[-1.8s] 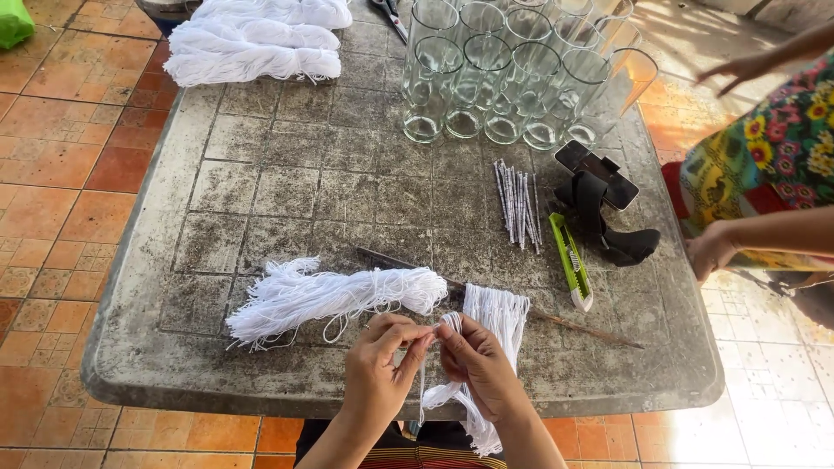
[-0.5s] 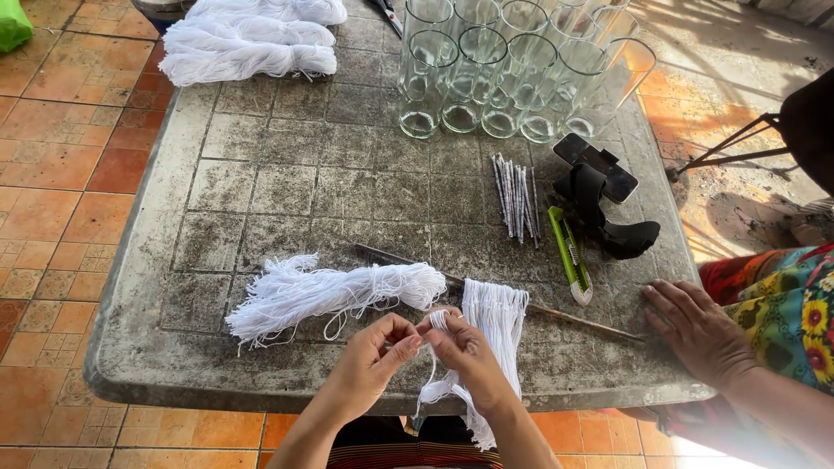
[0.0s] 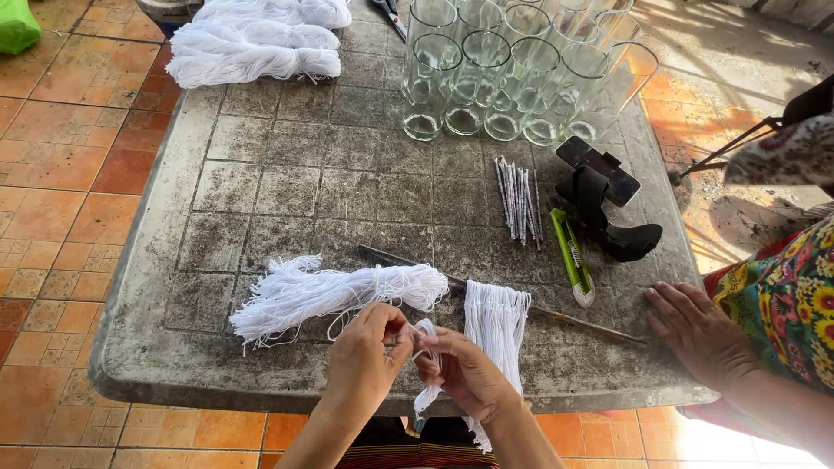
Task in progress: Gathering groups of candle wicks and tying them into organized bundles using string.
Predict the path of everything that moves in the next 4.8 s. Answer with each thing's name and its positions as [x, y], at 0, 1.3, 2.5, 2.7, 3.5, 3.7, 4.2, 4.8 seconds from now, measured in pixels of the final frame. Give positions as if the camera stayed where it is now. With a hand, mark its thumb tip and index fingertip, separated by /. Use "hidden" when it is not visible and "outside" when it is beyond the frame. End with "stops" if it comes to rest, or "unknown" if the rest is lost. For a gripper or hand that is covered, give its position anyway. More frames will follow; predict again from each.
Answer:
small bunch of white wicks: [429, 358] [439, 346] [449, 297] [458, 341] [541, 310] [537, 312] [420, 326] [427, 331]
large hank of white string: [339, 293] [339, 293] [337, 286] [336, 282] [322, 274] stops
white tying string: hidden hidden hidden [412, 322] [423, 316] [417, 329] [445, 321] [407, 332]
left hand: [408, 338]/[400, 329] [409, 382]/[399, 383] [404, 321]/[406, 308] [381, 296]/[384, 293] [368, 330]/[373, 309] [338, 328]/[335, 318] [348, 346]/[348, 342] [391, 334]/[393, 331]
right hand: [419, 342]/[422, 348] [446, 313]/[434, 321] [435, 305]/[453, 324] [435, 356]/[452, 371] [524, 293]/[533, 289] [521, 292]/[526, 283] [367, 330]/[374, 325] [405, 349]/[409, 339]

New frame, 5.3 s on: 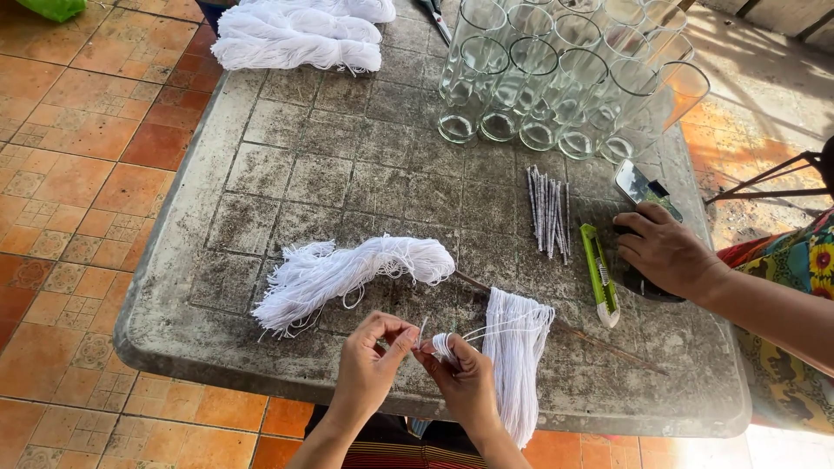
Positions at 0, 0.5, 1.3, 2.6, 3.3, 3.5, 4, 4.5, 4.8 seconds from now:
small bunch of white wicks: [443, 347] [441, 350] [566, 331] [462, 349] [490, 353] [488, 355] [480, 361] [476, 357] [469, 356]
white tying string: [421, 340] [427, 336] [453, 322] [427, 347] [430, 348] [430, 329] [452, 335] [434, 319] [447, 344]
left hand: [411, 339]/[412, 337] [421, 346]/[423, 340] [372, 347]/[375, 342] [428, 366]/[431, 363] [458, 353]/[461, 339] [445, 346]/[448, 334] [448, 337]/[445, 338] [457, 348]/[457, 340] [442, 339]/[440, 347]
right hand: [422, 361]/[429, 360] [422, 359]/[425, 356] [558, 304]/[558, 316] [427, 342]/[415, 336] [463, 353]/[465, 342] [463, 345]/[462, 337] [457, 344]/[460, 343] [463, 336]/[457, 338] [456, 338]/[456, 347]

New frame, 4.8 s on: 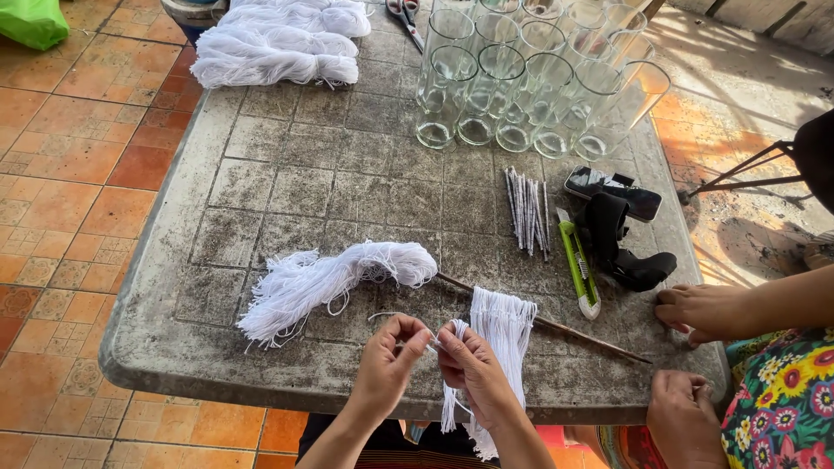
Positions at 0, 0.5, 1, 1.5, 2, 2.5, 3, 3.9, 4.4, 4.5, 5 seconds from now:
small bunch of white wicks: [455, 352] [455, 354] [454, 353] [456, 349] [447, 350] [435, 352] [428, 330] [428, 306] [439, 359] [455, 403] [508, 311]
white tying string: [433, 341] [427, 340] [425, 339] [431, 332] [419, 336] [398, 327] [400, 320] [399, 313] hidden hidden hidden
white tying string: hidden hidden hidden hidden hidden hidden hidden hidden [405, 339] [413, 347] [431, 329]
left hand: [427, 336]/[425, 345] [415, 327]/[417, 333] [407, 321]/[411, 327] [424, 343]/[420, 338] [444, 351]/[436, 337] [438, 370]/[434, 373] [371, 346]/[359, 317] [379, 295]/[385, 287] [375, 275]/[382, 261] [371, 269]/[379, 252] [400, 333]/[416, 317]
right hand: [441, 335]/[442, 344] [437, 337]/[434, 344] [436, 337]/[433, 342] [431, 342]/[430, 313] [459, 329]/[424, 314] [438, 336]/[406, 317] [426, 302]/[429, 307] [410, 297]/[412, 300] [432, 400]/[432, 401] [518, 367]/[517, 372] [485, 323]/[484, 314]

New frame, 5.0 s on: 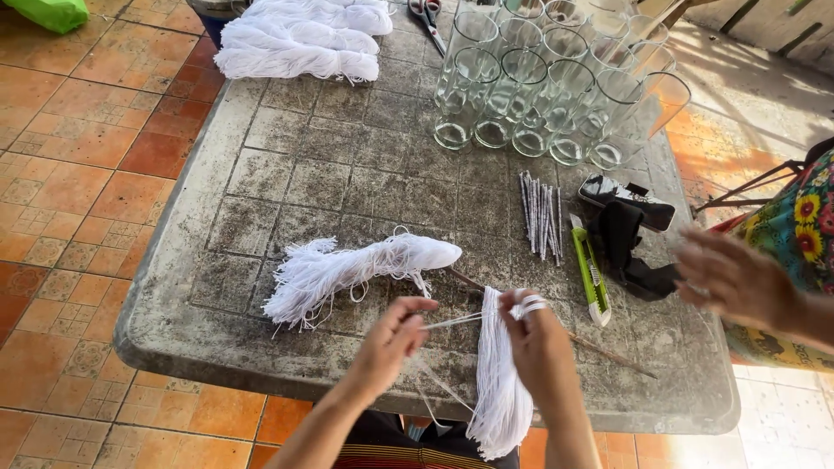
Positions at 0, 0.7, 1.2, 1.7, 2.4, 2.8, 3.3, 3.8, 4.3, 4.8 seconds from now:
small bunch of white wicks: [526, 307] [440, 325] [450, 339] [459, 330] [461, 334] [457, 334] [546, 323] [548, 325] [519, 335] [501, 339]
white tying string: [450, 322] [410, 323] [428, 322] [438, 336] [438, 343] [436, 339] [452, 320] [438, 324] [414, 318] [409, 319]
left hand: [420, 324]/[436, 309] [388, 314]/[394, 303] [429, 336]/[424, 333] [433, 357]/[434, 355] [432, 346]/[436, 359] [434, 348]/[440, 353] [374, 342]/[383, 325] [357, 324]/[364, 317] [335, 298]/[335, 289] [335, 295]/[334, 285]
right hand: [502, 319]/[502, 310] [416, 337]/[419, 343] [426, 348]/[433, 359] [445, 325]/[431, 320] [443, 341]/[429, 345] [437, 341]/[428, 342] [576, 291]/[569, 285] [530, 330]/[525, 330] [501, 341]/[494, 342] [483, 348]/[488, 348]

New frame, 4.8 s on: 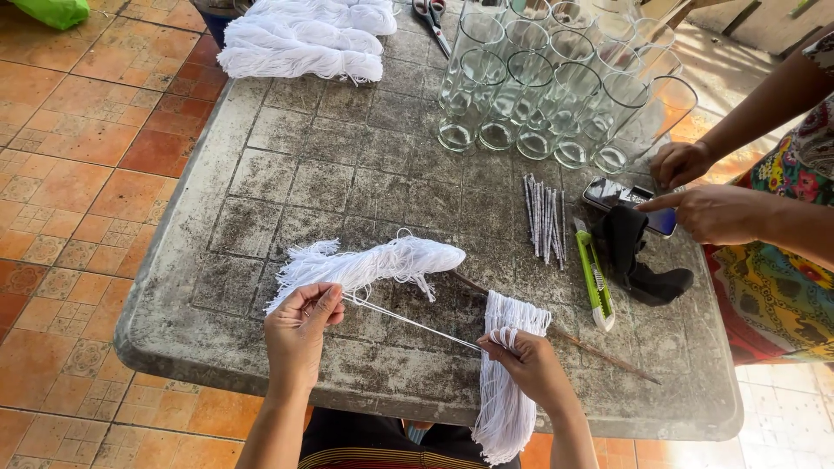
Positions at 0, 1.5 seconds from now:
small bunch of white wicks: [503, 343] [455, 348]
white tying string: [410, 322] [377, 352]
left hand: [336, 297]/[335, 287] [422, 339]/[423, 323]
right hand: [485, 351]/[490, 352] [430, 341]/[431, 331]

